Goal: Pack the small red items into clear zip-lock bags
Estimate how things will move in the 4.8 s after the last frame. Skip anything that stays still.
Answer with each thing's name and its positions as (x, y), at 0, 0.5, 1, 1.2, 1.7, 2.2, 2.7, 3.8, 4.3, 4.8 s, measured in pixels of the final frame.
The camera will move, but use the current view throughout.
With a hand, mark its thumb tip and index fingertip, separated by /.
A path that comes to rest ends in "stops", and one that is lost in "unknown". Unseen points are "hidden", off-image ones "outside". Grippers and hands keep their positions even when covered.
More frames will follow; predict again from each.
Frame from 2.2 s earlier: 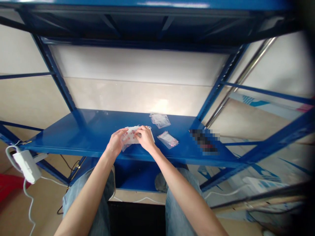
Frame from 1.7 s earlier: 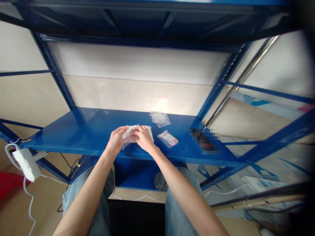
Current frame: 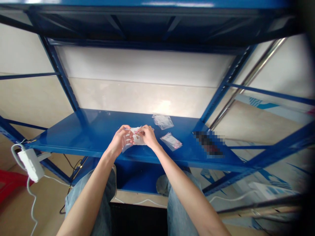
clear zip-lock bag: (127, 141) (129, 145) (133, 147) (132, 147) (126, 143) (128, 144) (129, 148) (121, 133) (134, 128) (132, 127)
left hand: (131, 131)/(131, 128) (136, 134)/(135, 135) (143, 138)/(141, 138) (142, 137)/(141, 137) (130, 130)/(129, 130) (134, 133)/(134, 132) (137, 137)/(137, 138) (128, 129)/(128, 128) (145, 132)/(147, 136) (144, 131)/(146, 133)
right hand: (140, 132)/(137, 132) (134, 132)/(133, 134) (134, 129)/(133, 130) (134, 130)/(132, 131) (138, 131)/(138, 132) (136, 132)/(135, 133) (136, 129)/(135, 129) (139, 130)/(137, 129) (147, 125)/(143, 129) (145, 126)/(145, 128)

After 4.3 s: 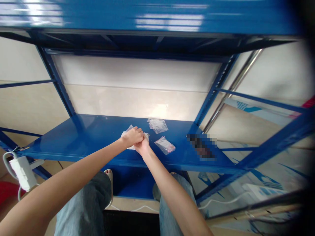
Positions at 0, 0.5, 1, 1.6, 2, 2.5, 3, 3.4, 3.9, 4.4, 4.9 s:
clear zip-lock bag: (128, 132) (127, 131) (126, 143) (123, 150) (124, 151) (127, 153) (134, 155) (133, 157) (136, 159) (136, 156) (135, 156)
left hand: (139, 136)/(141, 139) (138, 135)/(140, 137) (132, 137)/(132, 136) (130, 140)/(129, 138) (130, 140)/(129, 140) (136, 144)/(136, 143) (141, 145)/(141, 144) (140, 146)/(140, 143) (147, 152)/(146, 150) (144, 146)/(144, 146) (142, 146)/(141, 145)
right hand: (141, 129)/(137, 133) (139, 130)/(139, 132) (142, 129)/(139, 126) (137, 130)/(132, 131) (140, 133)/(135, 133) (136, 132)/(137, 127) (151, 145)/(148, 136) (154, 149)/(153, 150) (147, 144)/(147, 145) (153, 132)/(151, 133) (149, 136)/(150, 137)

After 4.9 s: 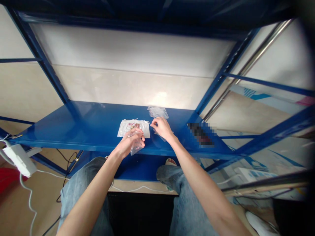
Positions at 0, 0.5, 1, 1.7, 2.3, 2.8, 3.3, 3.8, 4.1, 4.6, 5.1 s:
clear zip-lock bag: (136, 145) (134, 144) (118, 136) (127, 141) (143, 132) (136, 122) (139, 126) (142, 136) (142, 137) (141, 139) (146, 146)
left hand: (144, 135)/(142, 134) (144, 134)/(142, 135) (123, 125)/(123, 123) (139, 135)/(138, 129) (149, 144)/(150, 138) (141, 130)/(141, 126) (136, 126)/(139, 125) (140, 129)/(141, 131) (139, 128)/(140, 132) (137, 128)/(138, 134) (146, 134)/(145, 140)
right hand: (151, 124)/(151, 126) (138, 126)/(136, 129) unknown

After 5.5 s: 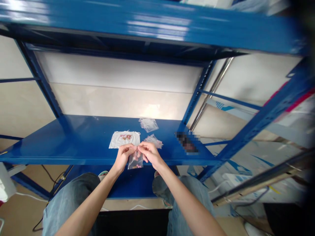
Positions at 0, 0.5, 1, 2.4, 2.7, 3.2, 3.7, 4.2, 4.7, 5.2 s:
clear zip-lock bag: (135, 159) (147, 151) (155, 143) stops
left hand: (137, 147)/(137, 154) (138, 148)/(134, 159) (141, 150)/(131, 158) (130, 137)/(135, 126) (133, 144)/(138, 133) (132, 153)/(137, 142) (131, 154)/(138, 147) (132, 154)/(137, 149) (134, 155)/(137, 153) (115, 141)/(117, 139)
right hand: (137, 145)/(138, 151) (148, 137)/(148, 142) (160, 127)/(159, 123) (138, 140)/(131, 135) (135, 144)/(131, 143) (134, 158)/(127, 155) (134, 160)/(127, 161) (132, 161)/(126, 160) (130, 164)/(126, 162) (136, 151)/(128, 150)

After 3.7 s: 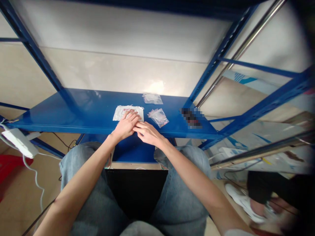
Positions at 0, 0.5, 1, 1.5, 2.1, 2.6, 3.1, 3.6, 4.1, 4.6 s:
left hand: (136, 126)/(142, 121) (136, 126)/(141, 122) (138, 128)/(141, 125) (119, 113)/(121, 112) (120, 114)/(122, 111) (119, 111)/(121, 108) (127, 119)/(128, 118) (128, 119)/(130, 119) (128, 119)/(130, 118) (130, 117)/(130, 116)
right hand: (138, 132)/(132, 132) (136, 133)/(130, 131) (134, 135)/(131, 134) (140, 124)/(133, 123) (134, 116)/(129, 111) (138, 114)/(134, 114) (134, 116)/(131, 117) (136, 115)/(135, 116) (135, 115)/(133, 116) (128, 113)/(128, 114)

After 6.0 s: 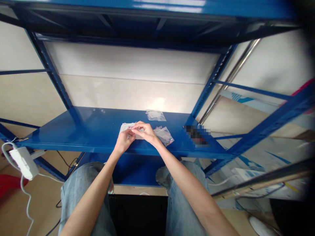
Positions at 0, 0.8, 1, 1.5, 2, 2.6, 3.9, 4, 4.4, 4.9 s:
clear zip-lock bag: (129, 136) (127, 137) (131, 140) (132, 144) (134, 149) (146, 141) (143, 143) (142, 143) (146, 146) (143, 149)
left hand: (135, 136)/(136, 134) (127, 126)/(129, 126) (128, 126)/(134, 123) (139, 135)/(138, 135) (143, 141)/(142, 141) (148, 144)/(150, 139) (141, 133)/(142, 139) (141, 133)/(142, 139) (147, 137)/(146, 140) (145, 137)/(143, 142)
right hand: (132, 130)/(131, 130) (137, 129)/(136, 129) (136, 129)/(137, 130) (136, 127)/(135, 128) (137, 137)/(136, 138) (152, 132)/(152, 134) (149, 135)/(150, 135) (149, 135)/(150, 138) (148, 137)/(148, 141) (145, 139)/(146, 143)

